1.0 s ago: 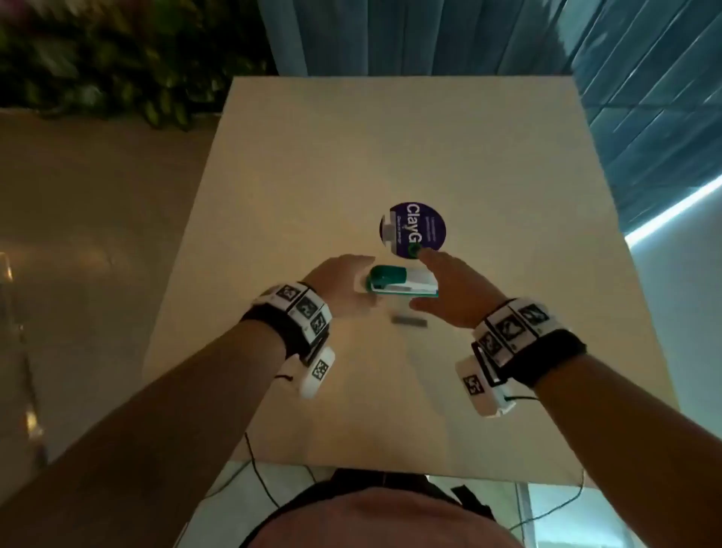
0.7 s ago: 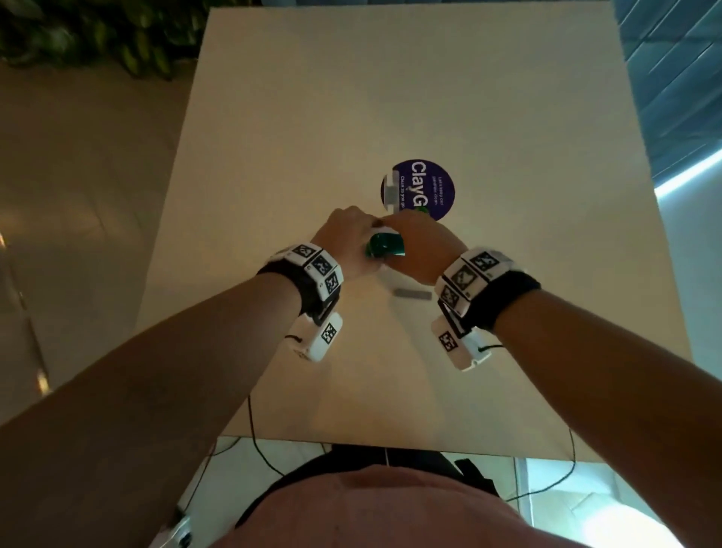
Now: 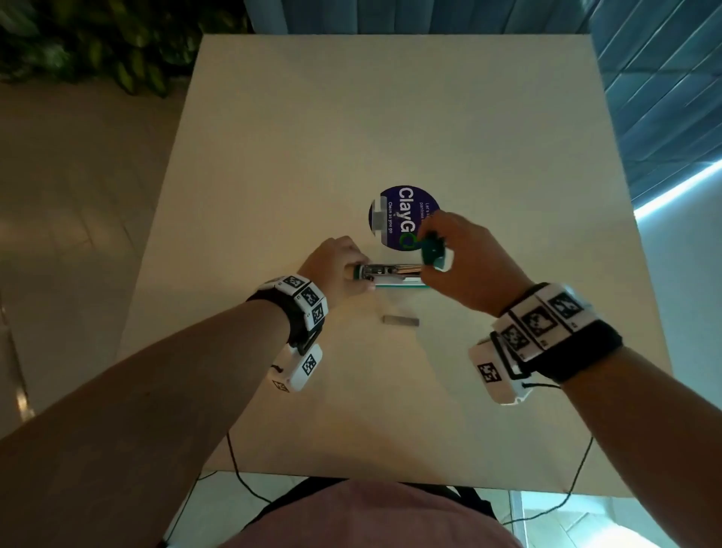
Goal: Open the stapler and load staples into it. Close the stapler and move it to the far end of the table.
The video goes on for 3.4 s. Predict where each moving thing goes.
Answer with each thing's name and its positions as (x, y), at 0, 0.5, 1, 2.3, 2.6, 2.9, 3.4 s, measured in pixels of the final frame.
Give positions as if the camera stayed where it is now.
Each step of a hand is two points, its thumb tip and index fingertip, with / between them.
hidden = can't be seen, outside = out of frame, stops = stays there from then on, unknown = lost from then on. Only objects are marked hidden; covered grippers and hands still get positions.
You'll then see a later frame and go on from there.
green and white stapler: (400, 272) (422, 275) (413, 275) (420, 273) stops
strip of staples: (400, 321) (400, 321) (400, 321) (390, 267) stops
left hand: (373, 287)/(369, 265) (379, 290)/(374, 266) (375, 287)/(372, 262) (392, 270)/(391, 268) (396, 273)/(397, 269) (371, 289)/(368, 259) (367, 287)/(365, 262)
right hand: (425, 272)/(421, 246) (491, 287)/(482, 263) (437, 283)/(431, 265) (438, 281)/(431, 259) (438, 282)/(433, 260) (460, 295)/(462, 250) (488, 285)/(489, 263)

